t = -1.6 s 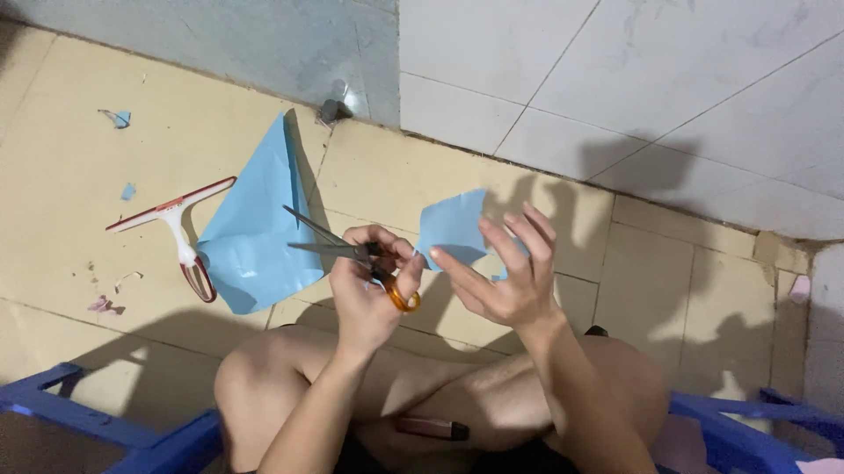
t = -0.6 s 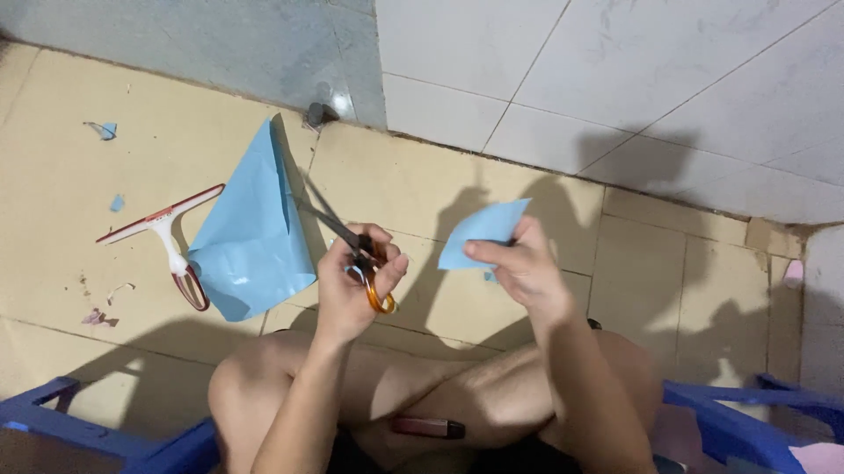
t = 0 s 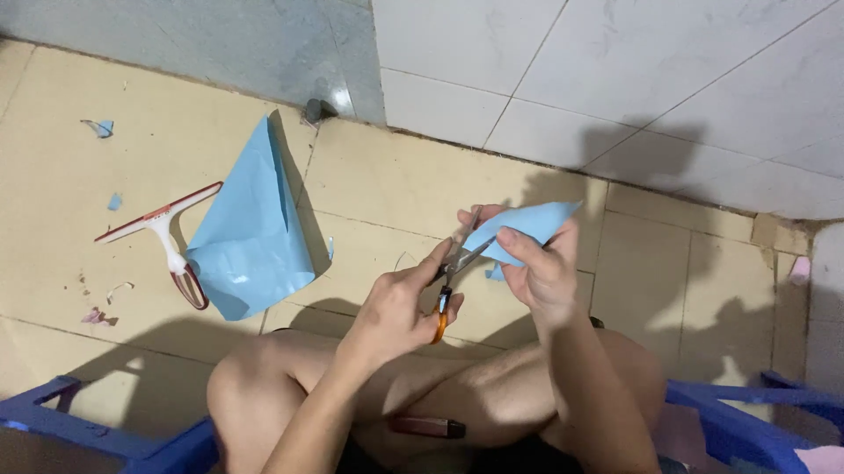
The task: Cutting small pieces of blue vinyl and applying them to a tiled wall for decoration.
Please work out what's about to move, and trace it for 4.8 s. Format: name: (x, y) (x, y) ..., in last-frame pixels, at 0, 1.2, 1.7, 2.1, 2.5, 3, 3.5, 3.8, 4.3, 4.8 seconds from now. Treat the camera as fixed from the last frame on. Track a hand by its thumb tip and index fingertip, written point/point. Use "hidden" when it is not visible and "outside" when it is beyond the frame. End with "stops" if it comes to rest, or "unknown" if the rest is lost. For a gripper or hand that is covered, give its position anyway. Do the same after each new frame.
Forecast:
orange-handled scissors: (450, 273) (444, 273) (444, 272) (425, 268) (384, 256) (369, 239) (388, 257) (383, 279) (371, 245) (403, 245)
small blue vinyl square: (520, 229) (521, 235) (522, 229) (509, 238) (480, 235) (494, 238) (487, 298) (476, 283) (473, 264) (525, 255)
thin blue vinyl sliver: hidden hidden hidden hidden (420, 243) (381, 197) hidden hidden hidden hidden
left hand: (455, 301)/(450, 243) (446, 298)/(445, 247) (449, 295)/(449, 250) (437, 314)/(433, 245) (379, 282)/(382, 230) (395, 255)/(374, 215) (434, 299)/(430, 254) (440, 304)/(423, 280) (409, 264)/(393, 238) (420, 270)/(407, 237)
right hand: (496, 233)/(490, 211) (497, 237)/(505, 219) (497, 233)/(491, 217) (468, 251)/(474, 212) (451, 248)/(465, 230) (467, 254)/(480, 240) (482, 268)/(484, 284) (507, 244)/(510, 253) (469, 257)/(471, 236) (514, 262)/(546, 233)

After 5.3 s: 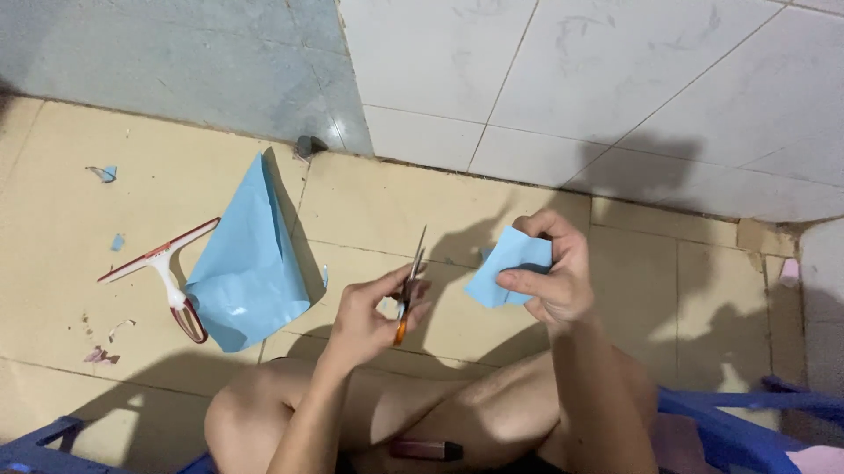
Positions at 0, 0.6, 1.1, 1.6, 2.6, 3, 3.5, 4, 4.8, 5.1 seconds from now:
orange-handled scissors: (410, 286) (421, 297) (421, 323) (421, 323) (421, 323) (444, 334) hidden hidden (362, 317) hidden
small blue vinyl square: (509, 267) (521, 263) (481, 287) (454, 248) (546, 186) (539, 180) (481, 218) (505, 224) (478, 249) (459, 268)
thin blue vinyl sliver: hidden (441, 266) hidden hidden hidden (443, 267) (464, 279) (463, 256) (521, 236) (469, 266)
left hand: (430, 314)/(423, 266) (403, 316)/(399, 303) (443, 294)/(445, 268) (413, 262)/(405, 254) (434, 262)/(430, 252) (429, 291)/(425, 279) (457, 322)/(425, 301) (439, 321)/(442, 295) (369, 268)/(381, 267) (464, 301)/(432, 273)
right hand: (494, 279)/(526, 247) (545, 265)/(570, 255) (479, 283)/(501, 266) (446, 270)/(474, 222) (516, 203)/(525, 179) (500, 213)/(506, 184) (462, 303)/(459, 269) (471, 268)/(465, 265) (514, 247)/(509, 242) (468, 274)/(466, 273)

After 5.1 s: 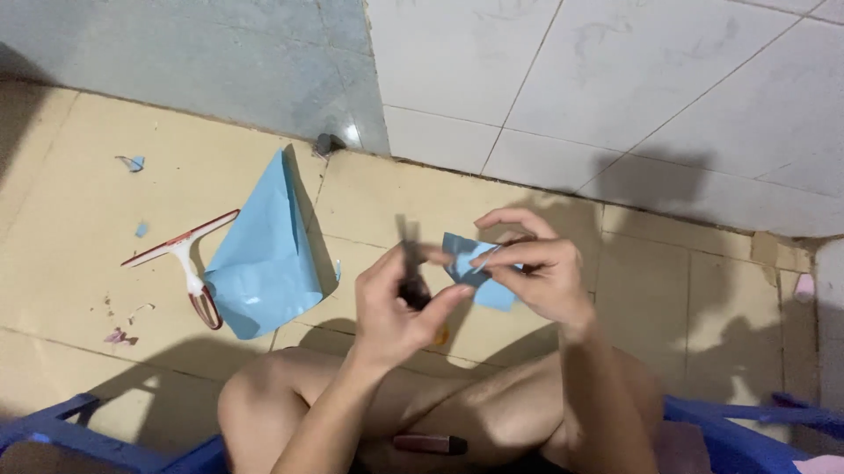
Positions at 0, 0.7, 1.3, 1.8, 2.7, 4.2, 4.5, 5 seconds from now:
orange-handled scissors: hidden (407, 288) (439, 267) (462, 228) (471, 228) (432, 230) stops
small blue vinyl square: (472, 259) (546, 227) (523, 231) (543, 246) (540, 247) (522, 255) stops
left hand: (477, 290)/(447, 261) (391, 292)/(380, 293) (418, 280)/(414, 258) (417, 286)/(432, 274) (448, 315)/(451, 267) (445, 318)/(451, 266) (436, 316)/(449, 268) (424, 316)/(449, 267)
right hand: (481, 266)/(479, 264) (556, 223)/(562, 185) (515, 244)/(539, 187) (522, 269)/(556, 191) (518, 263)/(549, 203) (502, 271)/(521, 219) stops

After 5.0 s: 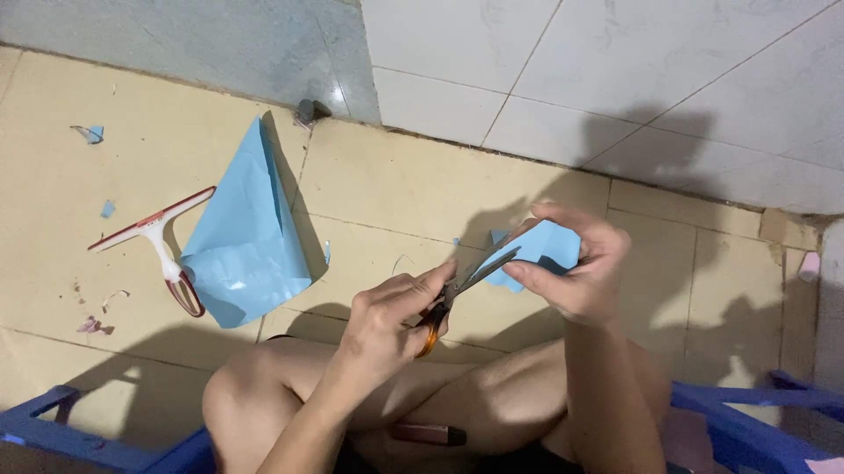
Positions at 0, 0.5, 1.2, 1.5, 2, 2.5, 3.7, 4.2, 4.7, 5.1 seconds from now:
orange-handled scissors: (450, 294) (450, 293) (395, 284) (398, 288) (374, 290) (370, 262) (439, 294) (375, 234) (380, 261) (380, 286)
small blue vinyl square: (535, 252) (537, 251) (490, 262) (474, 269) (467, 281) (497, 257) (503, 262) (510, 256) (544, 239) (590, 271)
left hand: (422, 315)/(450, 264) (427, 310)/(448, 265) (437, 298)/(417, 275) (436, 286)/(421, 276) (411, 268)/(392, 268) (405, 265)/(391, 233) (430, 309)/(447, 263) (405, 252)/(372, 206) (386, 282)/(382, 266) (555, 282)/(563, 263)
right hand: (508, 269)/(535, 211) (509, 268)/(535, 211) (466, 285)/(480, 226) (452, 305)/(454, 232) (450, 322)/(444, 234) (473, 275)/(486, 216) (479, 278)/(498, 217) (499, 257)/(515, 210) (522, 243)/(556, 190) (544, 273)/(581, 211)

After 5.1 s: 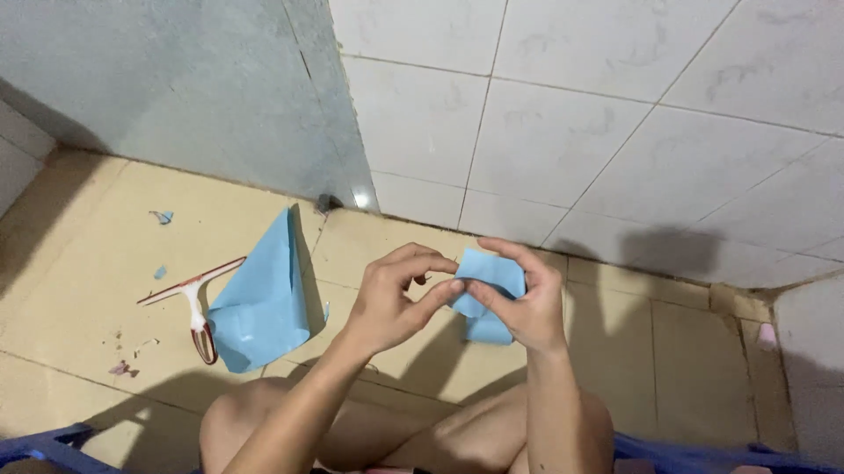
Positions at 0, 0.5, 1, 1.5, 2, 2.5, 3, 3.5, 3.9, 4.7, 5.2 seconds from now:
orange-handled scissors: (366, 335) (351, 360) (351, 360) (351, 360) hidden hidden hidden hidden hidden hidden hidden
small blue vinyl square: (488, 282) (498, 283) (484, 278) (426, 270) outside outside outside outside outside outside outside
left hand: (458, 283)/(463, 271) (438, 277)/(452, 271) (458, 322)/(456, 320) (396, 265)/(385, 261) outside outside outside outside outside outside outside
right hand: (465, 290)/(484, 245) (478, 290)/(499, 245) (496, 275)/(498, 252) (468, 263)/(487, 245) outside outside outside outside outside outside outside

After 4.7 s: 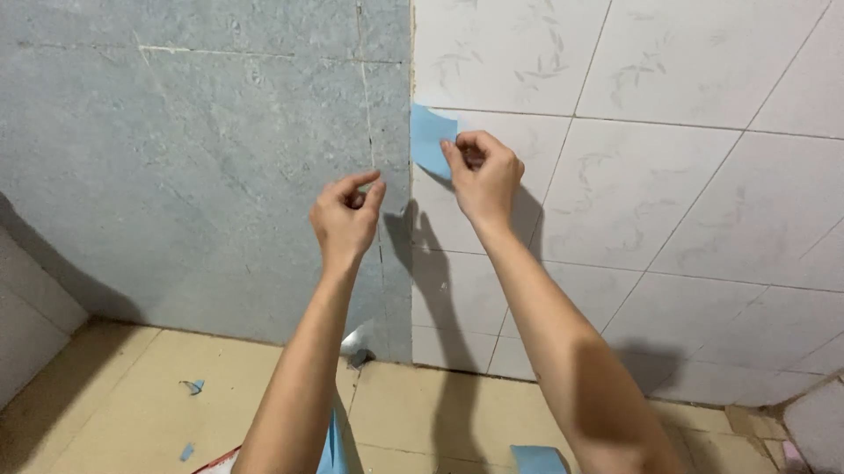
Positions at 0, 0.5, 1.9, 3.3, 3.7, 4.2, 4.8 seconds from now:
orange-handled scissors: hidden hidden outside (496, 471) (495, 468) (493, 466) (489, 465)
small blue vinyl square: (433, 141) (440, 143) (536, 384) (541, 400) (537, 400) stops
left hand: (375, 184)/(372, 175) (430, 134)/(421, 130) outside outside/(494, 413) outside/(491, 411) (495, 467)/(493, 411) (483, 466)/(487, 415)
right hand: (449, 145)/(453, 148) (460, 144)/(466, 143) (527, 394)/(537, 380) (528, 416)/(542, 408) (528, 417)/(542, 409) (516, 408)/(532, 405) (513, 407)/(530, 404)

